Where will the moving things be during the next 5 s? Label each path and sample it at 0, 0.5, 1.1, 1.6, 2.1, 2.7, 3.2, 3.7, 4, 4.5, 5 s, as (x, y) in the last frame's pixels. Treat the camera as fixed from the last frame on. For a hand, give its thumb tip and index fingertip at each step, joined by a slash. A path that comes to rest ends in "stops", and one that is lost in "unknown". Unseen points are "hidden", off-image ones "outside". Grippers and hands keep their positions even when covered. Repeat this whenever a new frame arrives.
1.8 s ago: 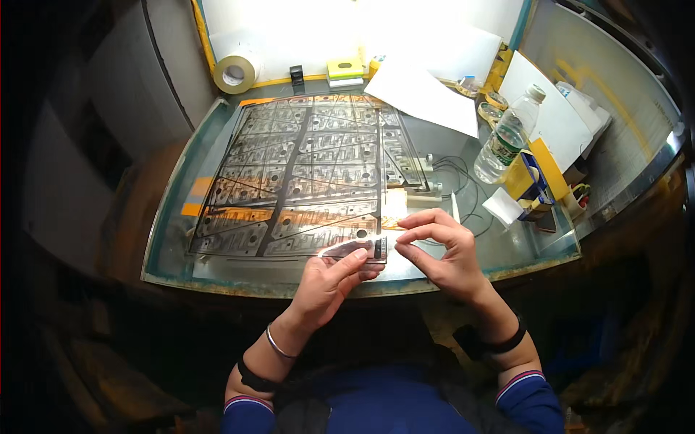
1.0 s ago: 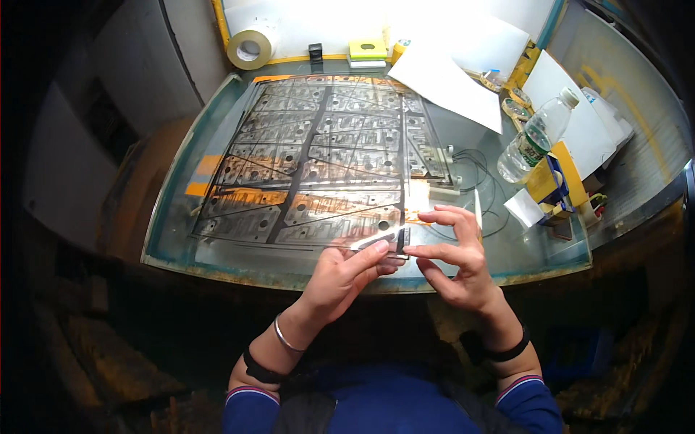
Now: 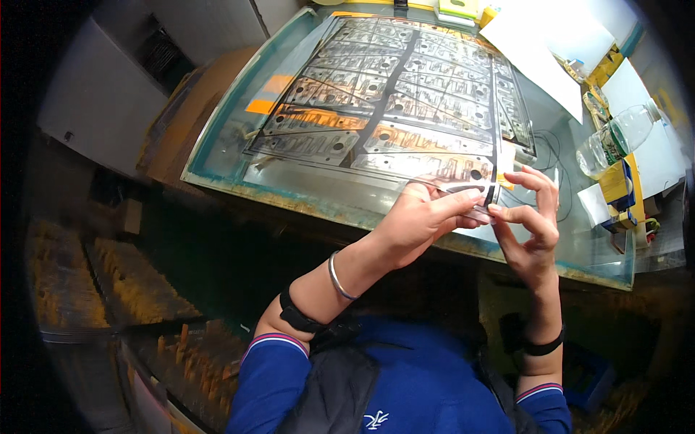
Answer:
transparent film sheet with black circuit patterns: (391, 95) (394, 91) (411, 89) (414, 100) (411, 93) (449, 93) (442, 91) (440, 90) (444, 89) (439, 89) (432, 87)
small piece of clear tape: hidden hidden hidden hidden hidden hidden hidden (626, 213) (625, 221) (579, 218) (523, 200)
left hand: (474, 195)/(485, 185) (472, 185)/(482, 183) (478, 229)/(467, 218) (516, 251)/(498, 211) (487, 203)/(498, 197) (477, 198)/(487, 197) (473, 195)/(481, 194) (471, 193)/(480, 195) (470, 195)/(479, 192) (479, 190)/(485, 186) (476, 189)/(489, 181)
right hand: (495, 216)/(496, 212) (490, 211)/(495, 208) (511, 210)/(518, 207) (523, 214)/(531, 214) (512, 223)/(515, 220) (646, 230)/(647, 228) (624, 206)/(623, 211) (625, 221)/(631, 217) (624, 226)/(634, 228) (574, 231)/(580, 227) (515, 217)/(517, 212)

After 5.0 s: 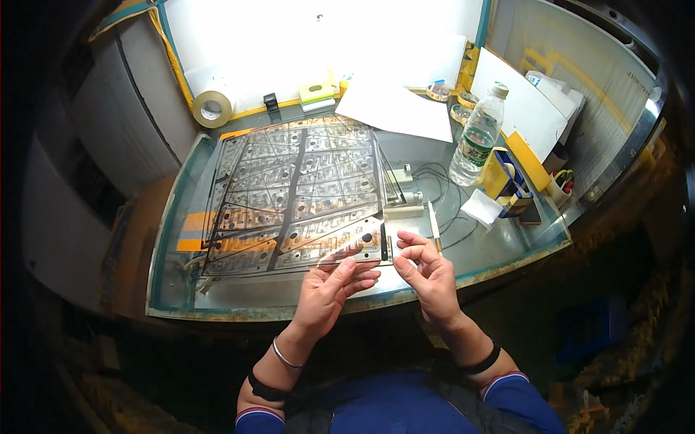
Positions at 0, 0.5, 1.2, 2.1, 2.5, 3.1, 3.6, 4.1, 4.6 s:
transparent film sheet with black circuit patterns: (293, 195) (293, 195) (293, 195) (293, 195) (299, 190) (285, 226) (297, 214) (302, 206) (305, 205)
right hand: (393, 265)/(394, 260) (392, 264)/(394, 260) (387, 265)/(392, 259) (381, 257)/(378, 274) (386, 248)/(381, 285) (378, 261)/(372, 279) (467, 221)/(465, 222) (434, 234)/(440, 214) (437, 235)/(443, 216)

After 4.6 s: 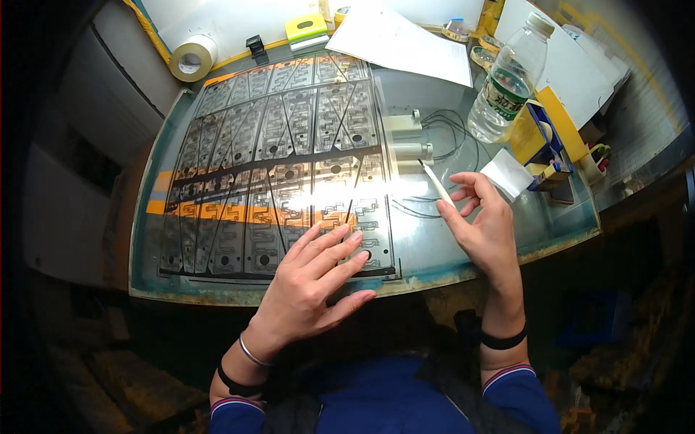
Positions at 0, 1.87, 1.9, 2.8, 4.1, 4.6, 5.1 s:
transparent film sheet with black circuit patterns: (269, 166) (256, 174) (257, 173) (243, 180) (275, 158) (298, 147) (262, 157)
white pen-shaped craft knife: (440, 188) (454, 197) (456, 197) (465, 176) stops
left hand: (368, 293)/(365, 257) (361, 297)/(355, 268) (360, 297)/(354, 268) (354, 278)/(344, 239) (364, 255)/(367, 251) (367, 268)/(373, 267) (379, 277)/(370, 268)
right hand: (447, 204)/(457, 180) (454, 202)/(460, 187) (452, 203)/(458, 187) (416, 227)/(414, 215) (377, 224)/(372, 210) (383, 243)/(377, 223) (394, 242)/(391, 224)

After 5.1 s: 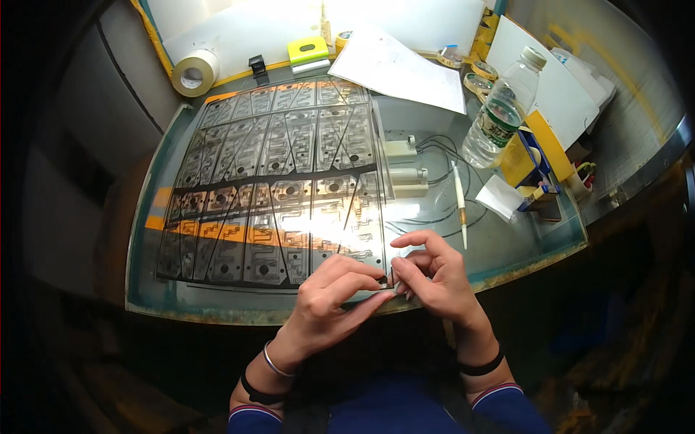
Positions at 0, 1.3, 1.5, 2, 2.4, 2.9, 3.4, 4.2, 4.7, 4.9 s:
left hand: (383, 295)/(376, 287) (386, 296)/(384, 290) (386, 296)/(386, 292) (382, 295)/(383, 294) (383, 296)/(387, 293) (386, 298)/(380, 295) (379, 297)/(387, 293) (382, 299)/(383, 298) (383, 294)/(391, 279) (384, 295)/(389, 289)

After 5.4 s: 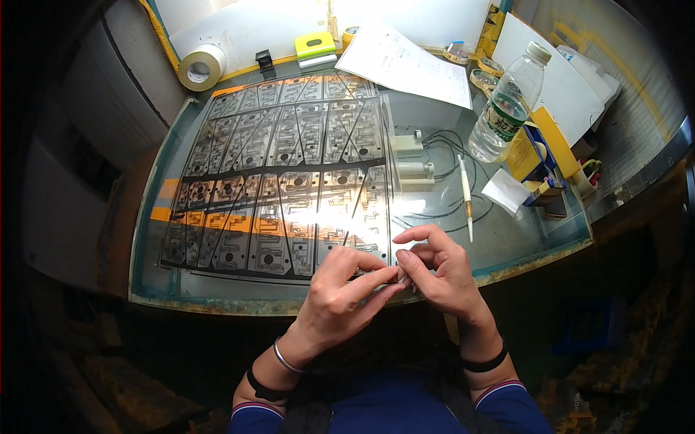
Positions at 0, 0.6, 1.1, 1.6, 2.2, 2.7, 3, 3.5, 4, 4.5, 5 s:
left hand: (390, 285)/(392, 272) (392, 286)/(390, 279) (392, 288)/(388, 284) (386, 284)/(391, 284) (391, 284)/(387, 285) (389, 285)/(388, 282) (391, 284)/(384, 284) (391, 286)/(386, 285) (391, 287)/(383, 289) (389, 286)/(385, 278) (387, 283)/(385, 276)
right hand: (401, 256)/(397, 240) (399, 258)/(397, 244) (400, 256)/(397, 243) (399, 256)/(401, 248) (399, 255)/(403, 248) (399, 256)/(404, 250) stops

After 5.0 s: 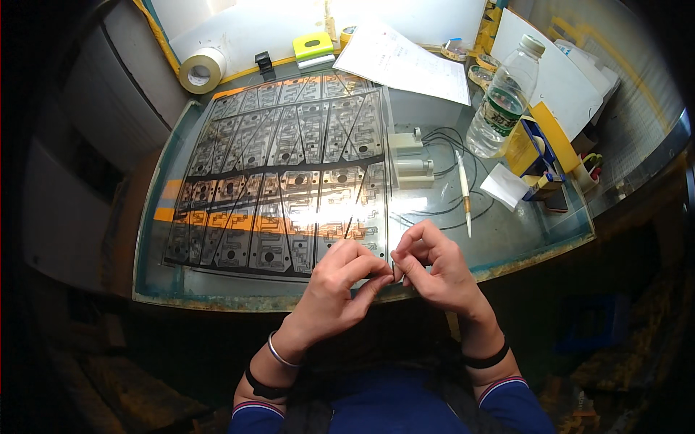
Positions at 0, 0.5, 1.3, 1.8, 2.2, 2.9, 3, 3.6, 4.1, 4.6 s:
left hand: (385, 279)/(384, 272) (382, 275)/(380, 272) (383, 276)/(384, 273) (381, 271)/(380, 248) (386, 282)/(391, 272) (382, 279)/(383, 272) (382, 278)/(385, 263) (385, 281)/(393, 269) (382, 280)/(384, 276) (375, 264)/(372, 250)

